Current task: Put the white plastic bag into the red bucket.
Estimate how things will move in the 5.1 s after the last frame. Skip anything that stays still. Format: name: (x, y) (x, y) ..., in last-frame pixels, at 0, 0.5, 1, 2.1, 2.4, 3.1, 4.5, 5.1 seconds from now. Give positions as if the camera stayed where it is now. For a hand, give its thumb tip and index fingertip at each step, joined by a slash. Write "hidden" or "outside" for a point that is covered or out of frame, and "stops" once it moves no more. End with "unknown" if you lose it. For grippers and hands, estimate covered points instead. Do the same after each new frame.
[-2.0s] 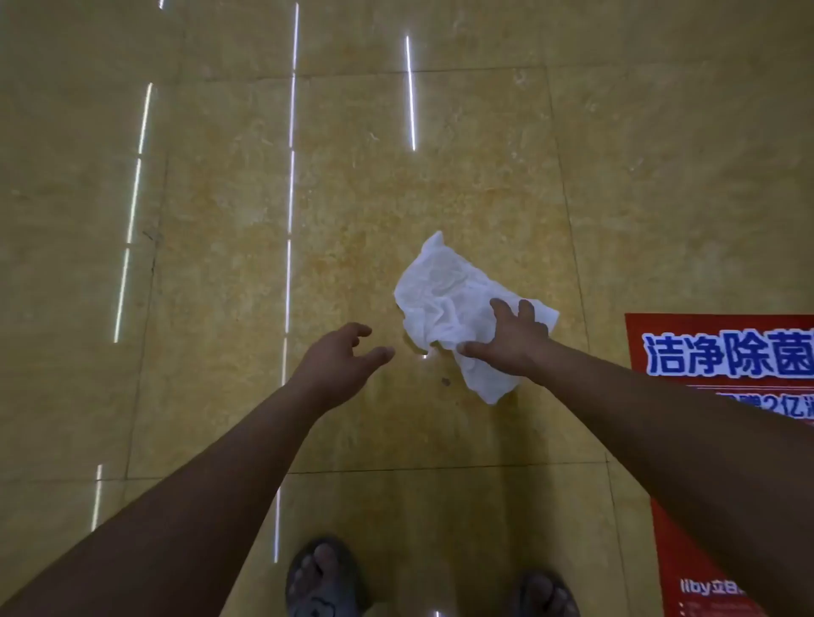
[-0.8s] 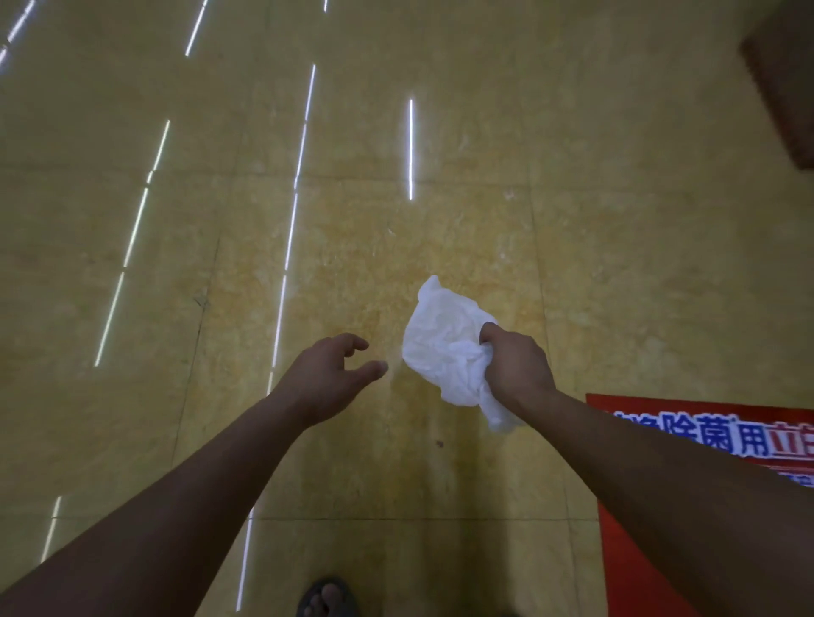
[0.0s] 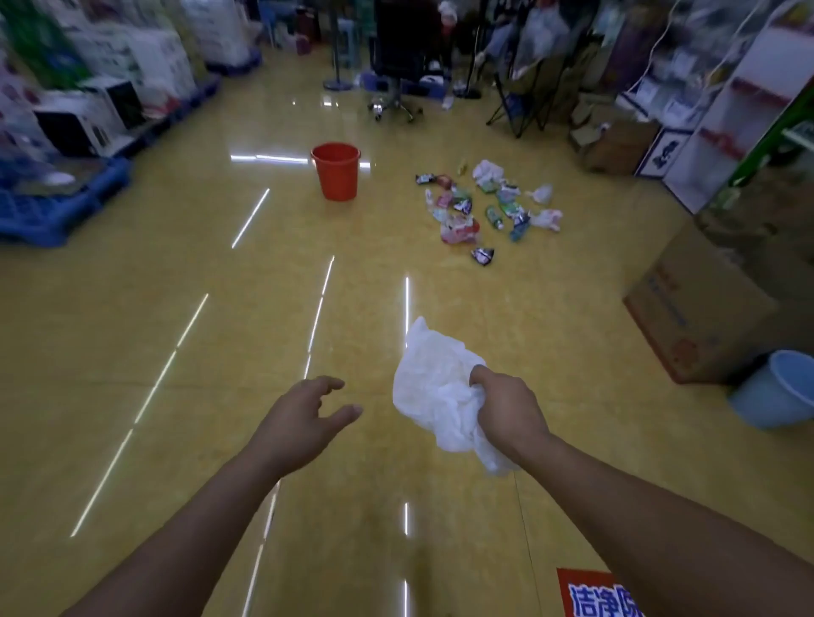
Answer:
white plastic bag: (445, 392) (431, 317) (440, 245) (457, 141) (438, 113) (427, 78) (399, 67) (388, 63)
left hand: (359, 405)/(343, 380) (323, 315)/(307, 287) (350, 227)/(331, 207) (414, 104)/(399, 98) (397, 75)/(386, 72) (401, 45)/(392, 43) (382, 28)/(374, 35) (371, 27)/(364, 32)
right hand: (488, 398)/(472, 387) (491, 325)/(472, 321) (499, 237)/(478, 236) (500, 125)/(482, 126) (472, 99)/(457, 97) (453, 65)/(443, 62) (416, 46)/(408, 48) (403, 42)/(396, 43)

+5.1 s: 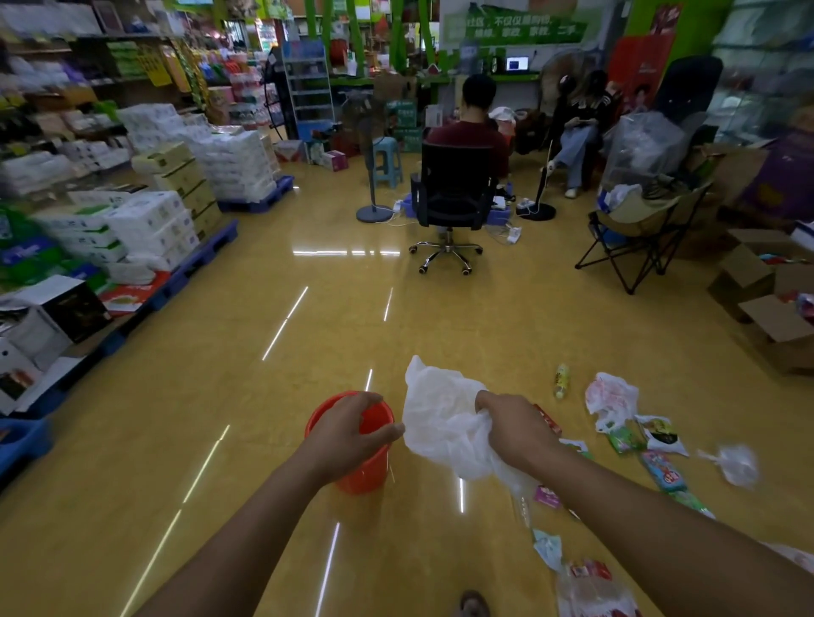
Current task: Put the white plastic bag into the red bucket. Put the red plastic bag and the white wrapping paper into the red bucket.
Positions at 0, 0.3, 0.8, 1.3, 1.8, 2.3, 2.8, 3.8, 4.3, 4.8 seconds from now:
white plastic bag: (453, 422) (435, 383) (423, 364) (419, 381) (371, 408) (355, 436) (349, 451) stops
left hand: (404, 426)/(384, 398) (418, 373)/(395, 337) (445, 339)/(414, 294) (426, 349)/(419, 328) (370, 370)/(372, 364) (360, 406)/(354, 398) (357, 421)/(348, 404) (484, 449)/(484, 431) (542, 529)/(547, 515) (542, 576)/(549, 567)
right hand: (505, 422)/(483, 419) (478, 367)/(461, 365) (447, 328)/(432, 323) (425, 349)/(421, 321) (436, 399)/(433, 376) (446, 437)/(442, 419) (452, 455)/(450, 438) (538, 530)/(544, 516) (571, 614)/(581, 612) outside

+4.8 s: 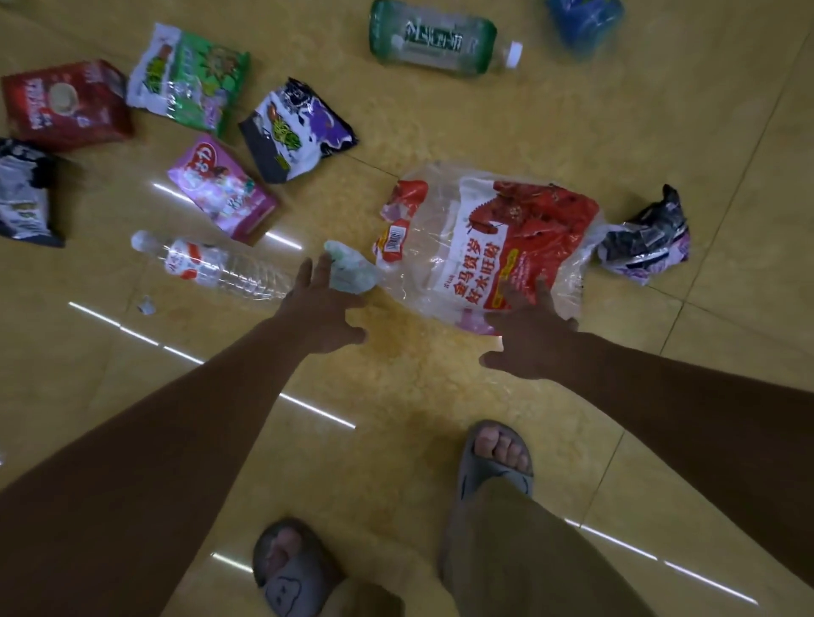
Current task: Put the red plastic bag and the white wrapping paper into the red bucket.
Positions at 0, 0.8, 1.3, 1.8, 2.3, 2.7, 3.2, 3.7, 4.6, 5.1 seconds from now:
red and clear printed plastic bag: (490, 248) (523, 226) (383, 98) outside hidden hidden hidden outside outside outside
small white wrapping paper: (350, 267) (294, 297) (97, 246) outside outside outside outside hidden hidden hidden
left hand: (376, 338)/(367, 295) (299, 372)/(278, 312) (57, 374)/(35, 262) outside unknown
right hand: (476, 355)/(477, 310) (459, 340)/(457, 284) (366, 282)/(310, 201) outside outside unknown

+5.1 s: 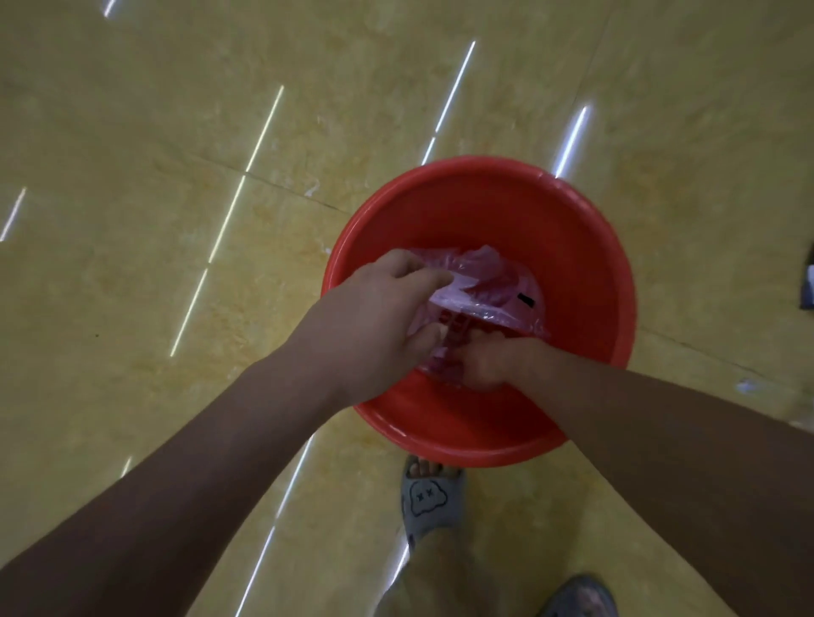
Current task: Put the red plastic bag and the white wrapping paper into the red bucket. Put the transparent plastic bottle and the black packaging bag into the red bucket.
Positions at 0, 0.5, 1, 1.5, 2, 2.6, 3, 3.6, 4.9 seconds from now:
red and clear printed plastic bag: (483, 303) (435, 272) stops
transparent plastic bottle with red and white label: (811, 446) (811, 446) (811, 446) (811, 446) (811, 446) (811, 446) (802, 451) (789, 455) outside
left hand: (439, 325)/(450, 267) outside outside outside outside (808, 595)/outside (771, 521)/outside (813, 539)/outside outside
right hand: (438, 371)/(437, 359) (676, 394)/(622, 377) outside outside outside outside outside outside outside

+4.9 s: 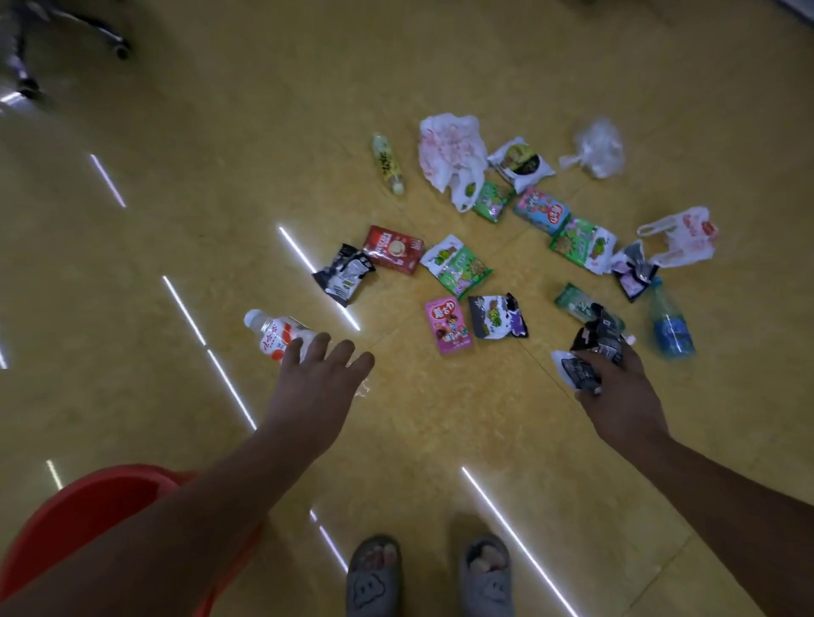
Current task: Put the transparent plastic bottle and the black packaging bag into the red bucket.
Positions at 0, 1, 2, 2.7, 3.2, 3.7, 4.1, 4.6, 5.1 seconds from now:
transparent plastic bottle with red and white label: (295, 345) (56, 492) outside (131, 609) (147, 604) (185, 581) (207, 558) stops
crumpled black packaging bag: (589, 356) (277, 330) (54, 578) (80, 554) (92, 546) (99, 555) (131, 531) (129, 517) (129, 517)
left hand: (317, 403)/(351, 370) (115, 549)/(126, 476) outside outside outside outside (101, 592)/(105, 579) (72, 611)/(67, 575) (54, 519)/(43, 497)
right hand: (585, 391)/(578, 352) (305, 361)/(275, 331) (107, 584)/(57, 580) (123, 567)/(89, 556) (132, 561)/(101, 549) (141, 551)/(102, 547) (176, 531)/(149, 527) (128, 550)/(114, 538) (138, 480)/(118, 453)

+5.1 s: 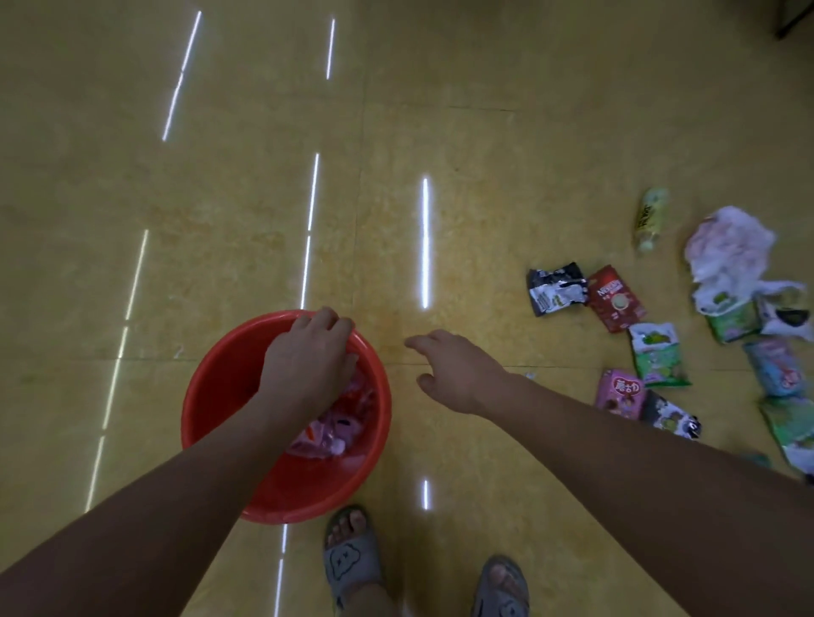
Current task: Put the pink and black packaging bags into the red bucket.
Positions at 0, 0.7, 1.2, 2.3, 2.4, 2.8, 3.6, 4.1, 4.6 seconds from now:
pink snack package: (619, 393) (619, 393) (619, 393) (619, 393) (619, 393) (621, 410) (614, 349) (501, 282) (368, 299)
black, white and purple snack bag: (670, 417) (670, 417) (670, 417) (670, 417) (670, 417) (665, 427) (653, 359) (553, 270) (414, 263)
left hand: (351, 358)/(346, 332) (569, 378)/(568, 336) (688, 389)/(682, 349) (632, 443)/(665, 398) (624, 441)/(664, 396) (612, 433)/(649, 406) (600, 383)/(645, 342) (501, 331)/(526, 270) (396, 355)/(387, 278)
right hand: (420, 375)/(405, 336) (657, 465)/(664, 415) (763, 498)/(770, 462) (664, 457)/(700, 422) (655, 450)/(695, 412) (658, 439)/(686, 408) (649, 366)/(667, 348) (554, 285)/(568, 259) (420, 277)/(421, 245)

